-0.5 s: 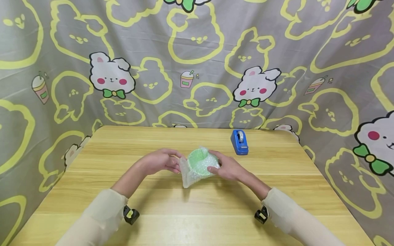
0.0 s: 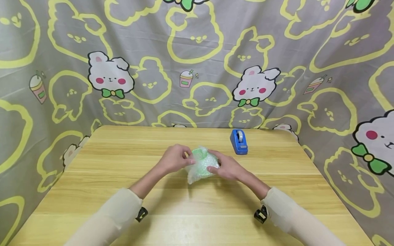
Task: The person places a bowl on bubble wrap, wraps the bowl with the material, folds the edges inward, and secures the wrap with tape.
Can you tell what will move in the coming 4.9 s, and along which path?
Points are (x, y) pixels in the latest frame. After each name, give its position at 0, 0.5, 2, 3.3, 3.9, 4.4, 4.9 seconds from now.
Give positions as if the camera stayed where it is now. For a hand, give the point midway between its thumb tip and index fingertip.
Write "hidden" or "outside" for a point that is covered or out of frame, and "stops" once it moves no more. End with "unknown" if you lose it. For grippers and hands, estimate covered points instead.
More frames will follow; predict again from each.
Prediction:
left hand: (193, 163) (197, 158) (198, 168) (204, 165) (203, 165) (205, 158) (204, 158)

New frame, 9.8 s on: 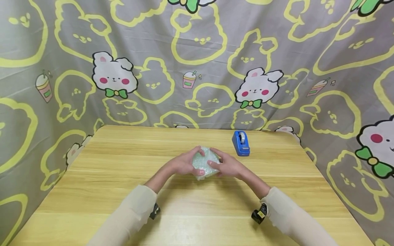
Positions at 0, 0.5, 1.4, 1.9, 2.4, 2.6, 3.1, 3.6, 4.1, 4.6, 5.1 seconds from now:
right hand: (209, 156) (216, 157) (215, 159) (217, 158) (239, 143) (246, 140) (246, 150) (244, 149) (248, 150) (246, 146) (249, 142)

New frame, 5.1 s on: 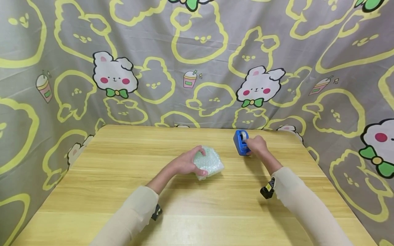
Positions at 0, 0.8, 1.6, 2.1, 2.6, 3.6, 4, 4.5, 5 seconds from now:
right hand: (251, 141) (252, 145) (253, 147) (253, 145) (249, 149) (249, 153) (248, 156) stops

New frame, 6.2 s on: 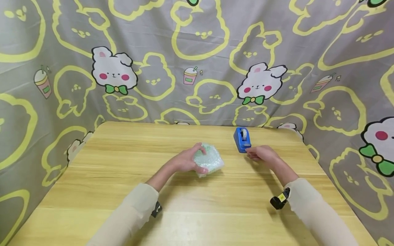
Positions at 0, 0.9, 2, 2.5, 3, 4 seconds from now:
strip of clear tape: (247, 149) (216, 147) (208, 152) (209, 152) (210, 153) (214, 152)
right hand: (246, 152) (221, 149) (212, 152) (213, 153) (213, 155) (218, 153)

